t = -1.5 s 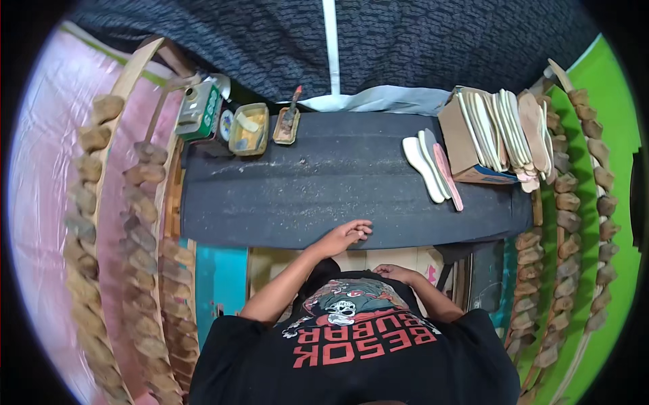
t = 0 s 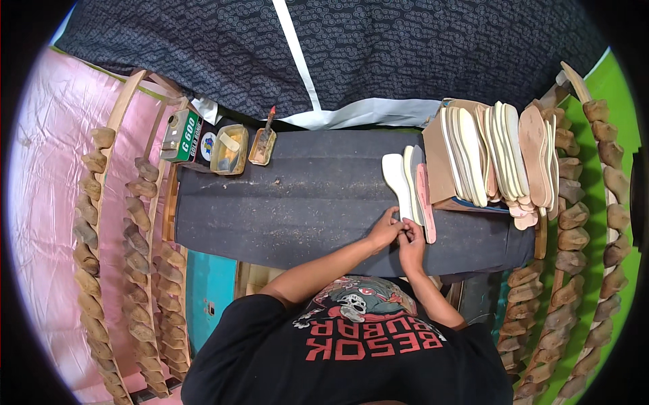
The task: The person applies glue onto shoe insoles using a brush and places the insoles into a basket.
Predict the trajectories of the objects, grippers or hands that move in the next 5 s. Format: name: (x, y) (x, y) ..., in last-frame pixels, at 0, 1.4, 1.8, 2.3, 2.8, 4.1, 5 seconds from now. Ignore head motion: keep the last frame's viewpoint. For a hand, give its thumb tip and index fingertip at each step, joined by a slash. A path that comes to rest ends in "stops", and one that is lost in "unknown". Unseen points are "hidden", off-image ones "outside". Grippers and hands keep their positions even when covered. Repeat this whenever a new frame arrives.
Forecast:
tan insole with cream reverse side: (400, 186) (384, 231) (370, 225) (311, 219) (248, 213) (252, 197) (252, 196)
glue brush with red-tipped handle: (266, 131) (266, 131) (266, 131) (266, 131) (266, 131) (262, 140) (257, 146)
left hand: (405, 223)/(399, 208) (371, 217)/(377, 216) (361, 213)/(373, 213) (301, 207)/(327, 206) (246, 202)/(267, 195) (250, 183)/(269, 181) (251, 182)/(269, 180)
right hand: (401, 232)/(408, 218) (389, 228)/(366, 232) (377, 230)/(373, 240) (339, 207)/(335, 199) (282, 116)/(290, 119) (259, 136)/(266, 134) (252, 142)/(259, 140)

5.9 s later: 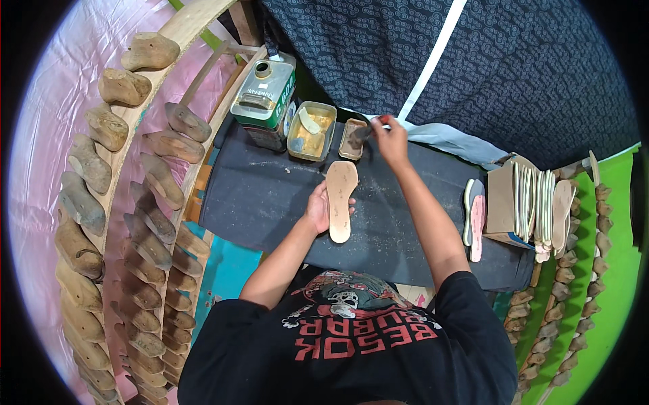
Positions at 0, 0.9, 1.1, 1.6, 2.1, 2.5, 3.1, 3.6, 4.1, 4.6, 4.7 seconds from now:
tan insole with cream reverse side: (340, 199) (379, 218) (386, 220) (406, 233) (390, 232) (370, 218) (380, 206) (394, 212) (402, 219) (375, 221) (365, 220)
glue brush with red-tipped handle: (369, 129) (411, 200) (424, 188) (440, 197) (416, 188) (400, 180) (436, 172) (454, 169) (455, 181) (408, 181) (396, 177)
left hand: (325, 180)/(348, 181) (365, 202)/(387, 213) (373, 205)/(395, 214) (391, 222)/(413, 227) (374, 221)/(398, 224) (354, 207)/(379, 213) (366, 191)/(390, 201) (380, 197)/(403, 207) (389, 206)/(411, 213) (360, 208)/(383, 213) (348, 207)/(372, 211)
right hand: (375, 119)/(376, 123) (413, 199)/(417, 195) (427, 186)/(431, 183) (442, 196)/(445, 190) (420, 182)/(426, 176) (401, 178)/(404, 171) (438, 169)/(443, 165) (457, 167)/(461, 164) (456, 180)/(464, 174) (413, 174)/(414, 170) (401, 172)/(402, 166)

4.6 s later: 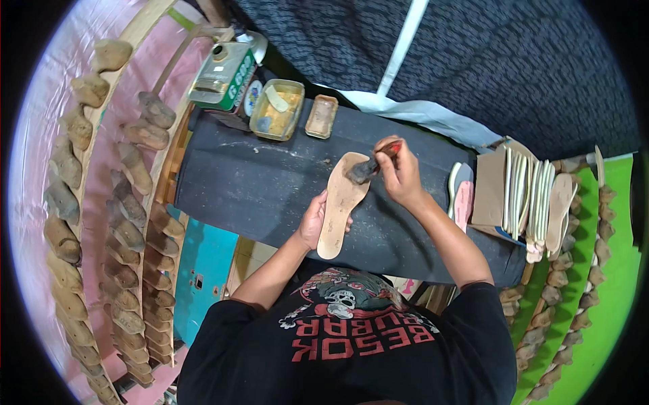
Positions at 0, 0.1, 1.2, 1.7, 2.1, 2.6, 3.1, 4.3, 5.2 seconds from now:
tan insole with cream reverse side: (340, 205) (329, 203) (305, 178) (303, 177) (313, 181) (345, 165) (370, 179) (365, 167) (356, 144)
glue brush with red-tipped handle: (373, 163) (359, 158) (328, 116) (342, 103) (336, 175) (353, 209) (387, 225) (382, 245) (367, 194)
left hand: (323, 190)/(349, 196) (311, 189)/(338, 194) (291, 162)/(313, 164) (289, 162)/(311, 166) (299, 166)/(325, 166) (327, 147)/(357, 160) (351, 162)/(381, 173) (343, 146)/(376, 152) (333, 127)/(365, 134)
right hand: (378, 156)/(380, 151) (363, 152)/(366, 147) (326, 108)/(335, 108) (350, 86)/(353, 93) (349, 152)/(345, 162) (354, 212)/(363, 202) (386, 223)/(397, 213) (372, 246)/(383, 237) (365, 189)/(380, 181)

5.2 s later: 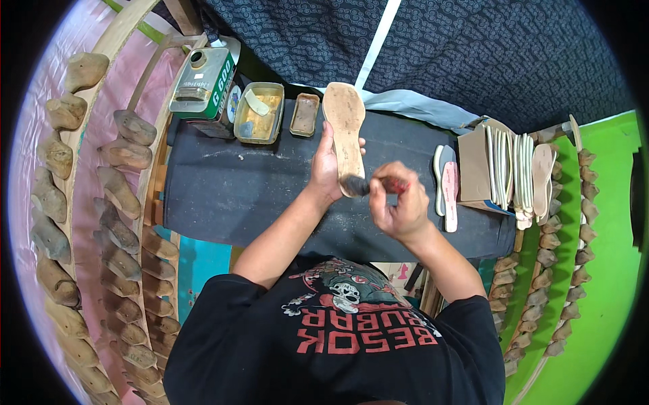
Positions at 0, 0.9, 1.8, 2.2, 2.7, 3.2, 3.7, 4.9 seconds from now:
tan insole with cream reverse side: (346, 139) (352, 132) (350, 139) (354, 148) (368, 154) (392, 173) (391, 187) (303, 186)
glue brush with red-tipped handle: (372, 185) (405, 153) (386, 173) (380, 187) (394, 245) (428, 282) (456, 240) (307, 105)
left hand: (322, 125)/(354, 128) (326, 122)/(362, 122) (326, 122)/(361, 124) (329, 127)/(364, 135) (344, 136)/(379, 144) (367, 157)/(401, 160) (367, 172)/(400, 168) (288, 174)/(312, 175)
right hand: (368, 181)/(384, 171) (405, 149)/(419, 140) (378, 187)/(394, 177) (365, 208)/(379, 193) (378, 245)/(389, 235) (415, 287)/(427, 279) (434, 223)/(441, 214) (311, 92)/(316, 97)

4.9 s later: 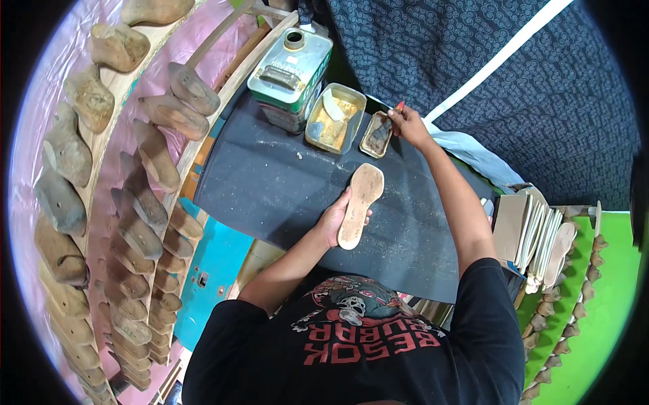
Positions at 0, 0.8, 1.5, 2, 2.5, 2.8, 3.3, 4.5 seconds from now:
tan insole with cream reverse side: (359, 204) (379, 236) (404, 262) (337, 307) (299, 341) (300, 343) (295, 352) (272, 321)
left hand: (347, 188)/(370, 195) (377, 216)/(394, 227) (361, 256)/(377, 255) (294, 316)/(308, 307) (268, 355)/(278, 344) (276, 361)/(282, 350) (283, 370)/(284, 362) (256, 330)/(260, 325)
right hand: (390, 111)/(392, 117) (428, 200)/(404, 209) (448, 249)/(431, 240) (368, 288)/(359, 282) (313, 319)/(306, 321) (307, 315)/(302, 321) (292, 326)/(291, 326) (269, 313)/(272, 304)

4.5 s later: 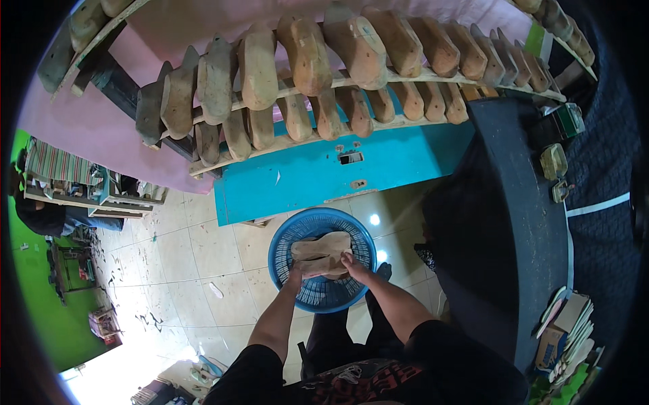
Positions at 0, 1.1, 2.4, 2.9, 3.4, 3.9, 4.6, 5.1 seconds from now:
pink insole with red print: (549, 322) (549, 322) (549, 322) (549, 322) (548, 310) (551, 298) (553, 241) (540, 205)
left hand: (294, 260)/(295, 261) (324, 291)/(319, 288) (543, 254)/(541, 258) (547, 299)/(540, 296) (542, 308)/(535, 298) (552, 277)/(545, 284) (543, 221)/(544, 236) (527, 192)/(531, 208)
right hand: (337, 255)/(340, 251) (417, 295)/(414, 296) (525, 295)/(521, 289) (534, 325)/(533, 327) (527, 322)/(533, 320) (529, 309)/(536, 302) (548, 247)/(541, 244) (556, 186)/(551, 189)

